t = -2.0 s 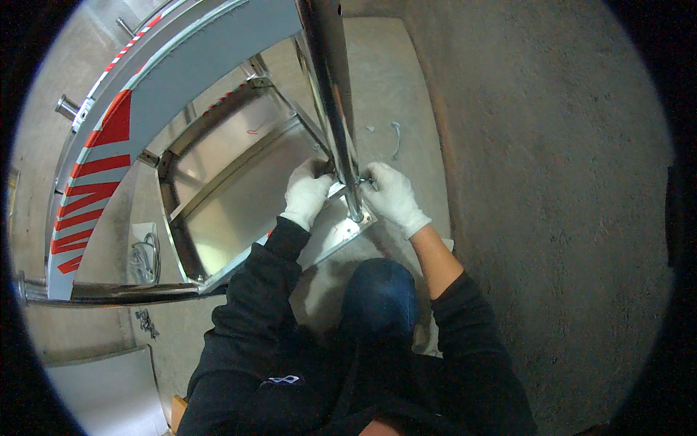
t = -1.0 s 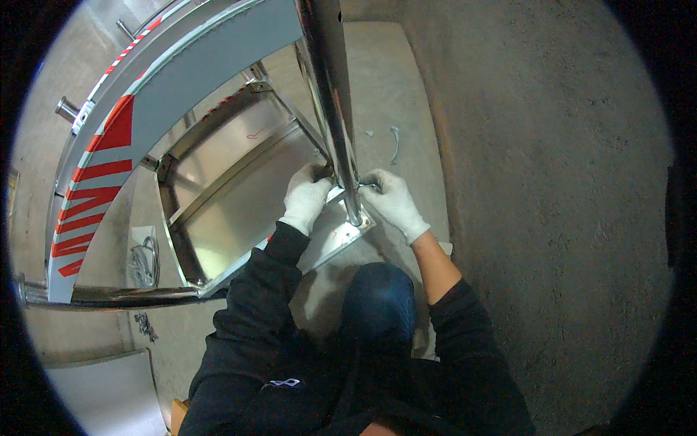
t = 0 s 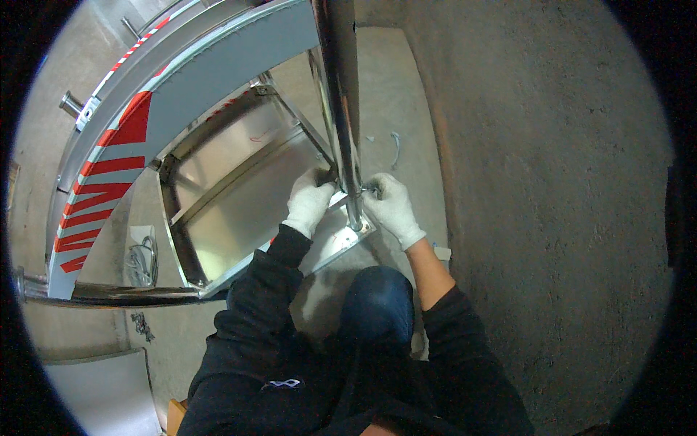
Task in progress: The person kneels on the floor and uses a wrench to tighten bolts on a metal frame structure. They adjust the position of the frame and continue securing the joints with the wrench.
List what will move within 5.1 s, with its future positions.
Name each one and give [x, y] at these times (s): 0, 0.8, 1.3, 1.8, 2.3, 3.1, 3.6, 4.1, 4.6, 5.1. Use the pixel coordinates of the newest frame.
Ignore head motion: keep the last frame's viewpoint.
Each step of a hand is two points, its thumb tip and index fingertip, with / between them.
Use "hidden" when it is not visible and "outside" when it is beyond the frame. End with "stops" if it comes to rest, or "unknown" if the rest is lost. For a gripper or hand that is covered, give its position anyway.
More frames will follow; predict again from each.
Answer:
dark open-end wrench: [330, 174] [331, 173] [329, 172] [314, 157] [312, 156] [305, 171] [248, 203] [243, 212] stops
silver T-handle socket wrench: [371, 192] [371, 191] [373, 191] [373, 196] [385, 192] [396, 189] [312, 215] [265, 193] stops
left hand: [330, 184]/[326, 177] [332, 183]/[330, 178] [331, 180]/[327, 177] [321, 173]/[321, 171] [320, 168]/[321, 169] [307, 181]/[306, 176] [246, 214]/[242, 202] [285, 247]/[279, 243] [289, 235]/[288, 224] [317, 212]/[315, 210]
right hand: [363, 195]/[368, 184] [366, 194]/[365, 188] [378, 195]/[379, 188] [379, 199]/[382, 194] [390, 193]/[392, 191] [410, 183]/[407, 184] [328, 206]/[328, 200] [280, 192]/[284, 182] [340, 199]/[341, 187] [341, 204]/[338, 194]

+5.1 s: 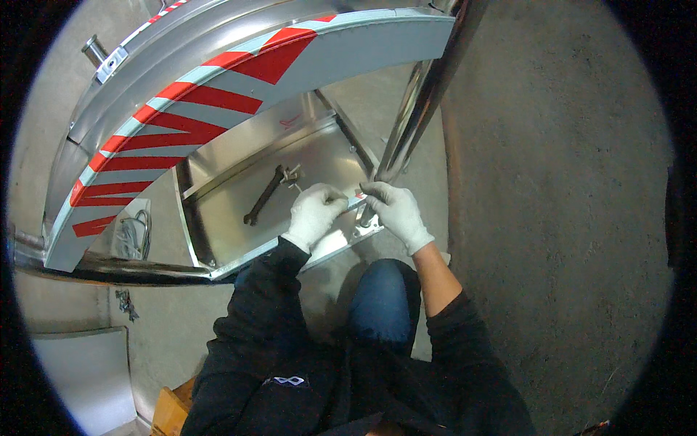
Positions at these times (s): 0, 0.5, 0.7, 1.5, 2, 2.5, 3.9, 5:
left hand: [343, 203]/[339, 201] [349, 202]/[348, 197] [357, 199]/[355, 196] [354, 195]/[340, 192] [361, 188]/[350, 191] [360, 191]/[352, 189] [275, 252]/[273, 242] [291, 245]/[280, 239]
right hand: [367, 198]/[363, 188] [374, 202]/[373, 196] [389, 200]/[388, 201] [370, 197]/[366, 200] [374, 197]/[371, 200] [373, 196]/[371, 200] [300, 240]/[298, 230] [304, 238]/[303, 220]

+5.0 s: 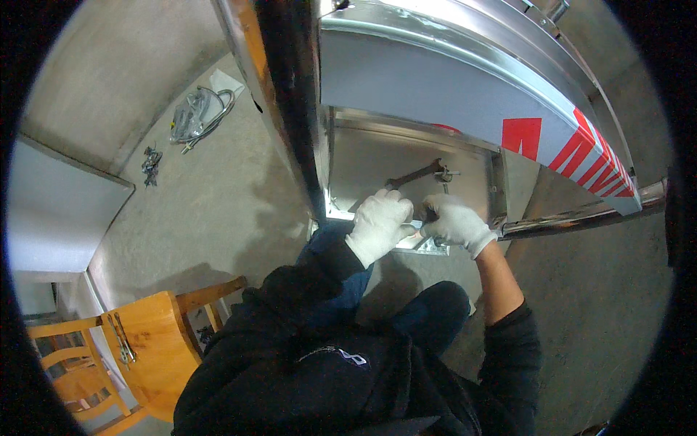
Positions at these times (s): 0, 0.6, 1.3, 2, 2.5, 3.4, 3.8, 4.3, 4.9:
left hand: [409, 230]/[404, 219] [410, 231]/[404, 219] [407, 232]/[406, 219] [411, 228]/[409, 221] [430, 267]/[447, 257] [431, 222]/[428, 220] [430, 222]/[422, 215] [424, 217]/[415, 213] [417, 217]/[412, 212]
right hand: [423, 231]/[429, 215] [422, 231]/[425, 211] [418, 233]/[421, 217] [421, 229]/[425, 220] [444, 251]/[442, 246] [457, 281]/[460, 279] stops

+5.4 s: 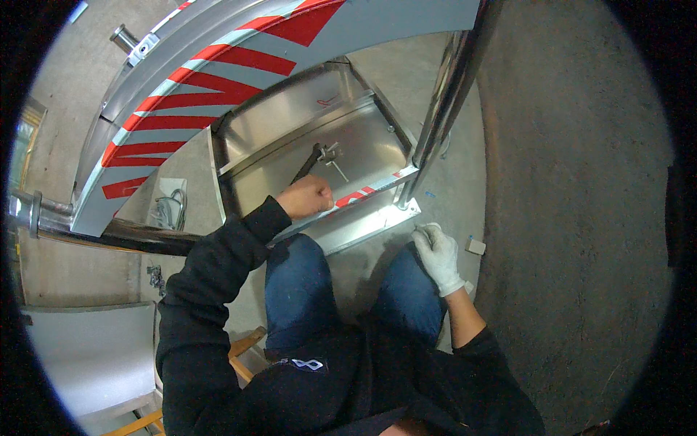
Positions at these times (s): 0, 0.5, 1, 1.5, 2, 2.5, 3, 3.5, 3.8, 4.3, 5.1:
left hand: [331, 205]/[324, 205] [326, 203]/[322, 207] [325, 208]/[320, 207] [328, 205]/[320, 207] [328, 207]/[322, 207] [327, 205]/[322, 207] [325, 205]/[321, 209] [329, 203]/[321, 210] [326, 203]/[321, 209] [322, 209]/[317, 210] [326, 219]/[318, 207]

